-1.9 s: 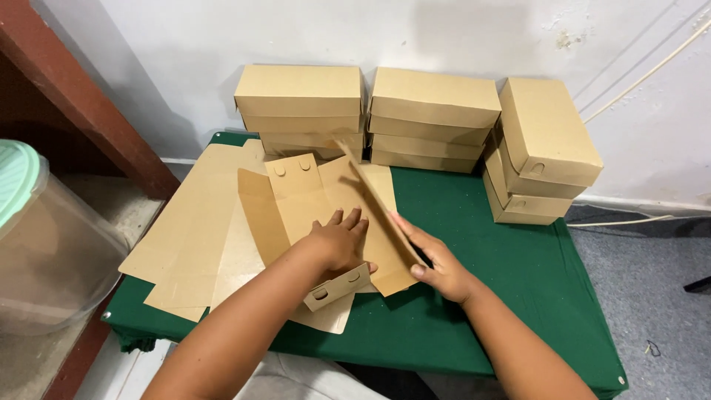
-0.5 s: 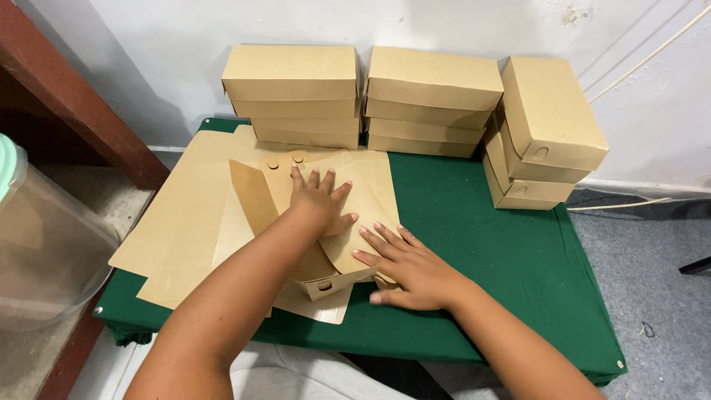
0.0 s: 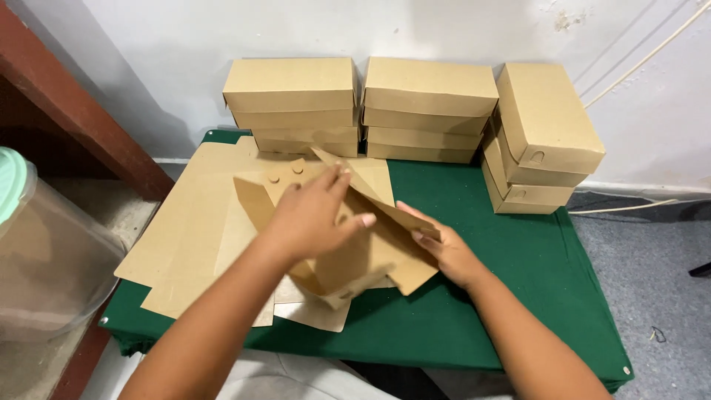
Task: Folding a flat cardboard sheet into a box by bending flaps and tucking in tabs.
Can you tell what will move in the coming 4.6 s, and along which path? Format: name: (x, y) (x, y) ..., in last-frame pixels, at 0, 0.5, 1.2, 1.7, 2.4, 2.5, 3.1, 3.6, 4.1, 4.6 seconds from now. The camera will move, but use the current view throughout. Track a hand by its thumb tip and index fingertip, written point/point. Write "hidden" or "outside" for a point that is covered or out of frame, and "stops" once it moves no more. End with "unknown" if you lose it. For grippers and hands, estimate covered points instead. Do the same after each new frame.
brown cardboard box blank: (339, 236) (354, 207) (348, 240) (355, 238) (354, 236) (354, 237) (357, 234) (350, 234) (359, 234) (367, 233)
left hand: (369, 216)/(352, 176) (390, 290)/(375, 248) (343, 220)/(322, 140) (333, 212)/(327, 149) (332, 194)/(335, 145) (331, 192)/(334, 146) (324, 185)/(329, 152) (317, 199)/(321, 155) (361, 197)/(375, 148) (367, 195)/(381, 138)
right hand: (407, 240)/(394, 209) (440, 206)/(440, 197) (442, 209)/(442, 192) (449, 202)/(503, 164) (455, 210)/(444, 187) (460, 207)/(453, 184) (462, 206)/(471, 173) (460, 202)/(469, 163) (406, 256)/(416, 184) (406, 254)/(425, 176)

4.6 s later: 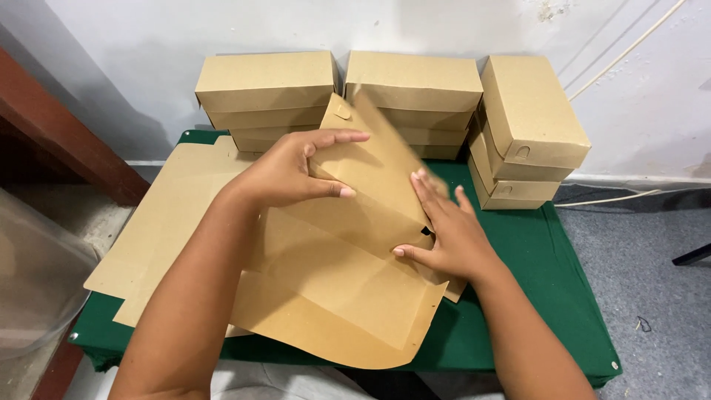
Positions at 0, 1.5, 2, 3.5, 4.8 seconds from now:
brown cardboard box blank: (350, 236) (349, 215) (340, 187) (349, 211) (344, 196)
left hand: (348, 196)/(361, 136) (384, 176)/(385, 140) (428, 279)/(397, 245) (381, 245)/(375, 252) (369, 221)/(371, 217)
right hand: (392, 255)/(410, 174) (433, 213)/(432, 222) (433, 200)/(426, 193) (440, 211)/(435, 207) (450, 267)/(430, 205)

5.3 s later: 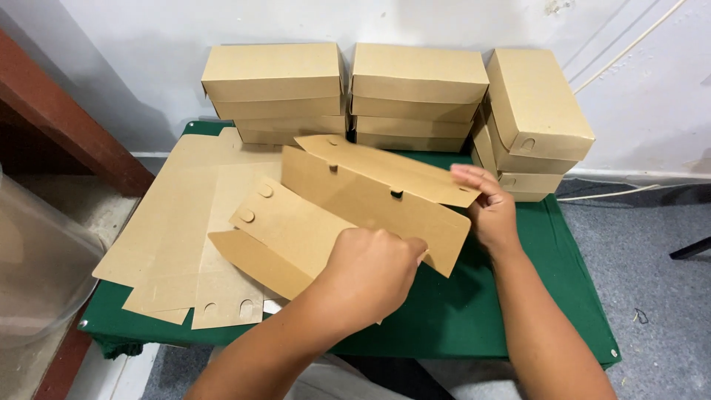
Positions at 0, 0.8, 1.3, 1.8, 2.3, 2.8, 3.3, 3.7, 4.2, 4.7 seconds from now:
brown cardboard box blank: (350, 217) (351, 198) (355, 197) (358, 195) (360, 197) (353, 199) (347, 198) (357, 208) (357, 218) (355, 191)
left hand: (405, 256)/(405, 256) (419, 226)/(408, 225) (429, 226)/(432, 220) (436, 235)/(440, 225) (441, 244)/(445, 231) (441, 219)/(425, 208) (420, 220)/(419, 217) (423, 242)/(422, 235) (424, 275)/(429, 265) (417, 220)/(416, 209)
right hand: (451, 194)/(455, 172) (463, 191)/(442, 199) (449, 189)/(458, 188) (459, 185)/(463, 186) (485, 186)/(470, 176) (444, 202)/(447, 196) (459, 188)/(443, 179) (485, 180)/(442, 182) (456, 204)/(447, 184) (442, 185)/(446, 154)

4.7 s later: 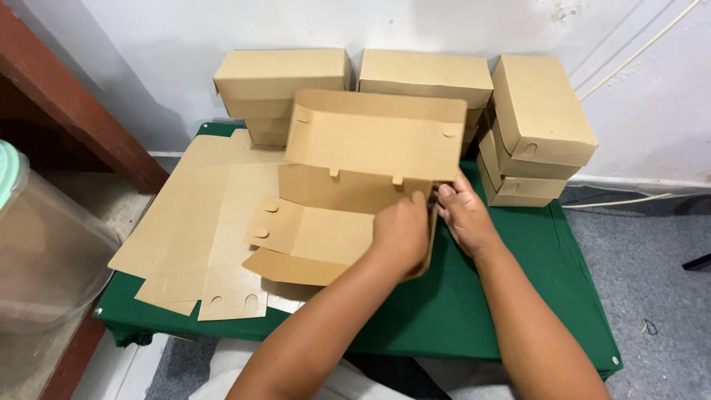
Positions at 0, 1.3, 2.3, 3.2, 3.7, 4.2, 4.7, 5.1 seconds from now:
brown cardboard box blank: (355, 191) (345, 181) (346, 182) (346, 176) (336, 175) stops
left hand: (416, 221)/(415, 210) (403, 171)/(409, 160) (407, 192)/(406, 188) (410, 194)/(407, 194) (405, 192)/(400, 192) (398, 195)/(396, 194) stops
right hand: (440, 186)/(445, 157) (435, 202)/(431, 223) (434, 197)/(429, 197) (430, 194)/(426, 196) (420, 195)/(416, 195) (409, 195)/(407, 198) (407, 191)/(407, 195) (411, 190)/(412, 194)

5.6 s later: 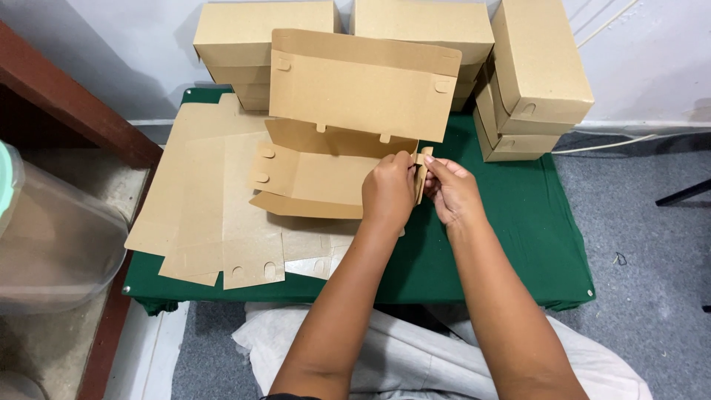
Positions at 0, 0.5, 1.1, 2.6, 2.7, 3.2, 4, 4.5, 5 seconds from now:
brown cardboard box blank: (347, 140) (343, 144) (349, 141) (353, 145) (346, 133) (337, 115) (329, 155) (310, 192) (300, 183)
left hand: (409, 173)/(408, 173) (416, 175)/(413, 167) (392, 189)/(386, 179) (271, 164)/(278, 154) (270, 163)/(276, 153) (259, 174)/(216, 188) (450, 214)/(421, 181) (424, 179)/(371, 126) (396, 171)/(396, 141)
right hand: (425, 160)/(427, 164) (417, 157)/(419, 160) (424, 159)/(423, 165) (432, 137)/(454, 116) (438, 132)/(459, 110) (432, 169)/(427, 157) (435, 164)/(430, 172) (418, 159)/(404, 161) (419, 193)/(416, 192)

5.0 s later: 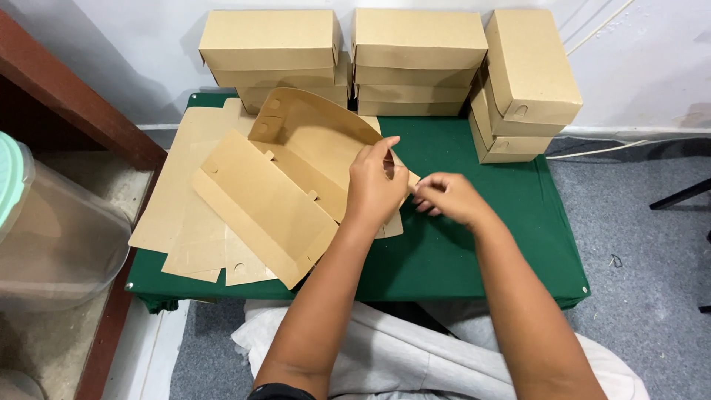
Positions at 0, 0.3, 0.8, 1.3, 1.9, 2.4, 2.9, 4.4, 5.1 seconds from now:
brown cardboard box blank: (302, 180) (304, 178) (312, 178) (306, 178) (311, 175) (309, 172) (296, 176) (285, 177) (284, 175)
left hand: (395, 169)/(395, 139) (380, 164)/(386, 130) (365, 163)/(363, 125) (348, 153)/(344, 129) (396, 209)/(370, 151) (378, 177)/(375, 171) (369, 147)/(365, 138) (353, 171)/(347, 159) (350, 175)/(348, 158)
right hand: (417, 191)/(414, 190) (406, 187)/(407, 193) (423, 167)/(422, 168) (429, 152)/(428, 149) (429, 150)/(425, 149) (405, 166)/(406, 161) (382, 179)/(381, 172) (376, 170)/(373, 176) (369, 170)/(373, 176)

